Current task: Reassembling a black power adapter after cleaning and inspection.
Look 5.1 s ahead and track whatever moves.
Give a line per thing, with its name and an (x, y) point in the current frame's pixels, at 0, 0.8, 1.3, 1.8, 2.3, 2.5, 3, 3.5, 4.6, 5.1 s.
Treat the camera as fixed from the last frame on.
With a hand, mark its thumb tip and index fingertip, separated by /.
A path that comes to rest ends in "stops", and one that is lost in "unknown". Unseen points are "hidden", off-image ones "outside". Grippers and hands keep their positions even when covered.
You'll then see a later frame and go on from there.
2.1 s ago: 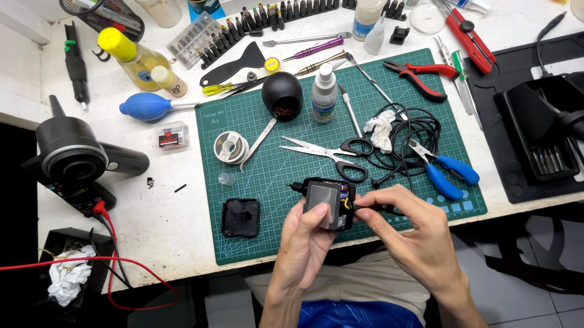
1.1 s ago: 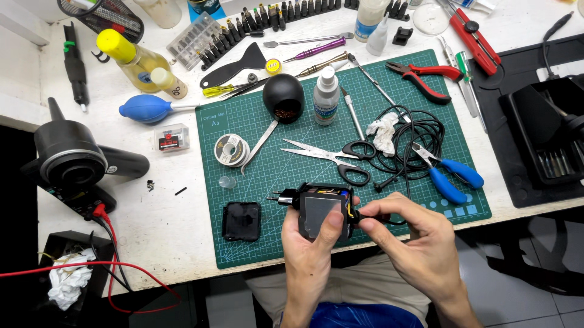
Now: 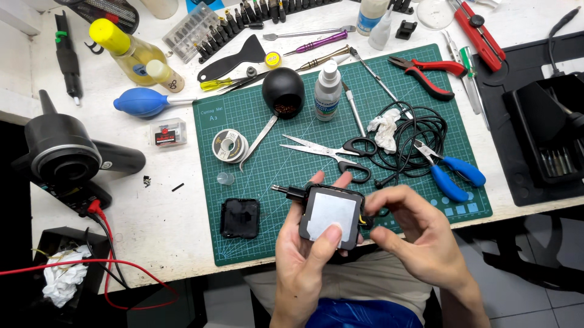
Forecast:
power adapter internals with plug and cord: (332, 217) (339, 226) (344, 227) (342, 225) (367, 209) (357, 190) (328, 193) (317, 191) (327, 200) (330, 209)
black adapter casing half: (332, 224) (319, 234) (318, 235) (321, 231) (321, 234) (329, 230) (343, 214) (330, 222) (332, 232) (338, 240)
left hand: (337, 230)/(320, 174) (329, 262)/(321, 182) (338, 261)/(326, 190) (349, 263)/(330, 194) (334, 264)/(323, 198) (336, 252)/(333, 194) (314, 213)/(325, 180) (299, 209)/(318, 170) (306, 217)/(323, 166) (310, 215)/(332, 167)
right hand: (373, 232)/(372, 210) (340, 254)/(358, 196) (347, 254)/(358, 197) (349, 256)/(344, 199) (376, 238)/(374, 184) (368, 223)/(364, 169) (328, 218)/(334, 171) (360, 214)/(347, 187) (362, 225)/(363, 214) (366, 236)/(368, 220)

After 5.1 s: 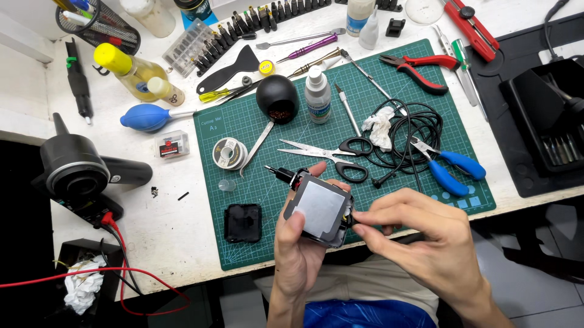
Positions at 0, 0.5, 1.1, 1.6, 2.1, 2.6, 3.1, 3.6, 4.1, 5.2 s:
power adapter internals with plug and cord: (319, 209) (323, 213) (323, 206) (324, 205) (325, 200) (321, 195) (322, 200) (326, 206) (333, 208) (336, 216)
black adapter casing half: (328, 238) (330, 241) (329, 238) (329, 238) (331, 233) (325, 228) (323, 233) (333, 242) (341, 252) (338, 254)
left hand: (297, 215)/(322, 167) (304, 213)/(326, 180) (293, 212)/(322, 178) (286, 206)/(333, 180) (285, 198)/(338, 182) (283, 187)/(344, 184) (278, 190)/(348, 193) (289, 204)/(350, 195) (297, 217)/(343, 198) (293, 201)/(370, 210)
right hand: (356, 233)/(356, 218) (356, 239)/(360, 230) (361, 229)/(362, 221) (366, 225)/(365, 220) (366, 221)/(365, 221) (360, 206)/(362, 217) (368, 206)/(369, 217) (373, 201)/(373, 212) (384, 210)/(378, 222) (384, 227)/(389, 242)

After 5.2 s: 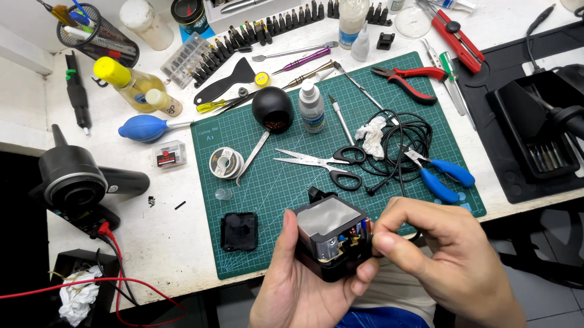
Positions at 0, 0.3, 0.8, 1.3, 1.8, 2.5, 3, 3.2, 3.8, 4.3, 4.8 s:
power adapter internals with plug and cord: (330, 225) (335, 223) (334, 223) (325, 222) (326, 228) (331, 217) (337, 193) (338, 187) (339, 182) (337, 199) (326, 208)
black adapter casing half: (333, 262) (336, 252) (336, 251) (326, 259) (336, 269) (333, 254) (316, 224) (312, 223) (311, 219) (315, 229) (319, 240)
left hand: (289, 211)/(363, 219) (300, 206)/(360, 212) (304, 205)/(358, 213) (288, 217)/(352, 215) (301, 249)/(308, 214) (302, 207)/(327, 205) (312, 168)/(323, 206) (310, 159)/(325, 215) (314, 156)/(334, 220) (312, 168)/(322, 196) (299, 185)/(350, 215)
right hand: (376, 236)/(382, 251) (370, 226)/(380, 242) (366, 228)/(376, 243) (371, 237)/(372, 243) (371, 241)/(368, 235) (372, 222)/(363, 232) (378, 215)/(368, 226) (379, 209)/(376, 225) (379, 205)/(380, 224) (369, 227)/(371, 230) (362, 237)/(366, 239)

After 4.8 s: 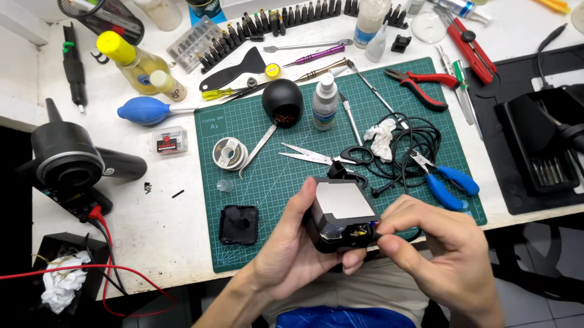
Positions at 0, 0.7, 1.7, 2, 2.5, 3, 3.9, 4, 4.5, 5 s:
power adapter internals with plug and cord: (344, 206) (340, 209) (307, 206) (309, 205) (312, 205) (311, 206) (311, 206) (311, 206) (313, 204) (316, 202)
black adapter casing half: (336, 239) (335, 239) (266, 265) (273, 250) (276, 239) stops
black adapter casing half: (238, 225) (238, 225) (238, 225) (238, 225) (238, 225) (242, 224) (249, 229) (253, 228) (288, 240) (274, 245)
left hand: (318, 180)/(368, 215) (307, 189)/(358, 209) (292, 296)/(257, 241) (303, 275)/(259, 233) (257, 245)/(200, 224) (248, 248)/(192, 223) (265, 255)/(215, 232) (267, 254)/(216, 232) (308, 257)/(265, 223) (298, 260)/(263, 213)
right hand: (383, 238)/(384, 240) (366, 227)/(372, 216) (300, 228)/(320, 198) (303, 229)/(321, 193) (309, 234)/(322, 191) (322, 237)/(334, 193) (319, 240)/(331, 192) (317, 241)/(331, 188) (333, 229)/(339, 210) (320, 227)/(331, 189)

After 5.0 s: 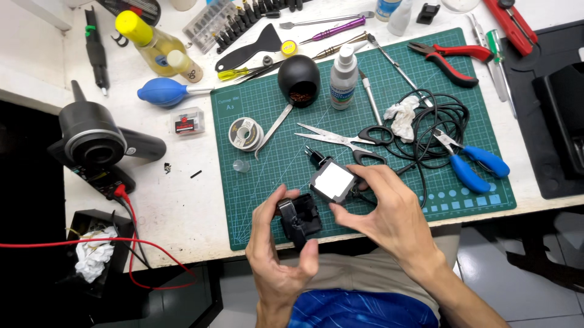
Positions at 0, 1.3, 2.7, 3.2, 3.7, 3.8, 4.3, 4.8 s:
power adapter internals with plug and cord: (333, 181) (327, 177) (326, 167) (324, 163) (331, 160) stops
black adapter casing half: (291, 223) (331, 234) (333, 218) (321, 193) (321, 178) (321, 178) (324, 179) (326, 178)
left hand: (315, 236)/(280, 189) (357, 252)/(324, 206) (360, 230)/(322, 192) (340, 202)/(307, 172) (331, 184)/(318, 149) (332, 182)/(317, 147) (339, 181)/(317, 148) (340, 179)/(318, 147)
right hand: (337, 206)/(350, 168) (349, 206)/(351, 192) (353, 187)/(350, 185) (352, 178)/(354, 175) (347, 171)/(354, 168) (348, 169)/(355, 167) (348, 162)/(359, 166) (348, 160)/(359, 165)

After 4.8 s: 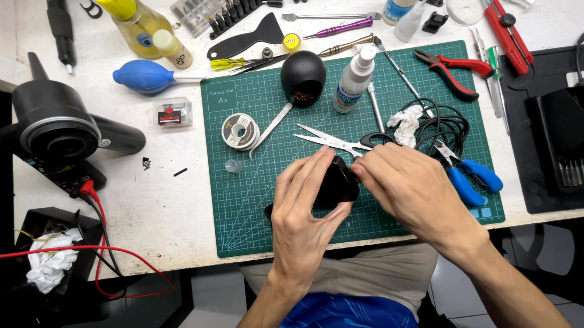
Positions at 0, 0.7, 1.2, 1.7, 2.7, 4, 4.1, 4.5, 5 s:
power adapter internals with plug and cord: (340, 165) (347, 170) (349, 176) (351, 172) (343, 178) (355, 188) (358, 188) (356, 210) (366, 207)
black adapter casing half: (335, 187) (337, 187) (331, 189) (337, 190) (315, 205) (227, 218) stops
left hand: (347, 187)/(330, 153) (347, 189)/(332, 153) (349, 201)/(340, 155) (352, 203)/(349, 158) (334, 217)/(314, 172) (349, 205)/(371, 172) (352, 204)/(370, 184) (363, 227)/(354, 206) (361, 225)/(362, 203)
right hand: (357, 168)/(367, 174) (367, 173)/(370, 175) (365, 192)/(366, 185) (365, 195)/(366, 185) (372, 198)/(372, 192) (383, 208)/(382, 199) (385, 208)/(383, 198) (392, 220)/(385, 206) (400, 222)/(386, 204)

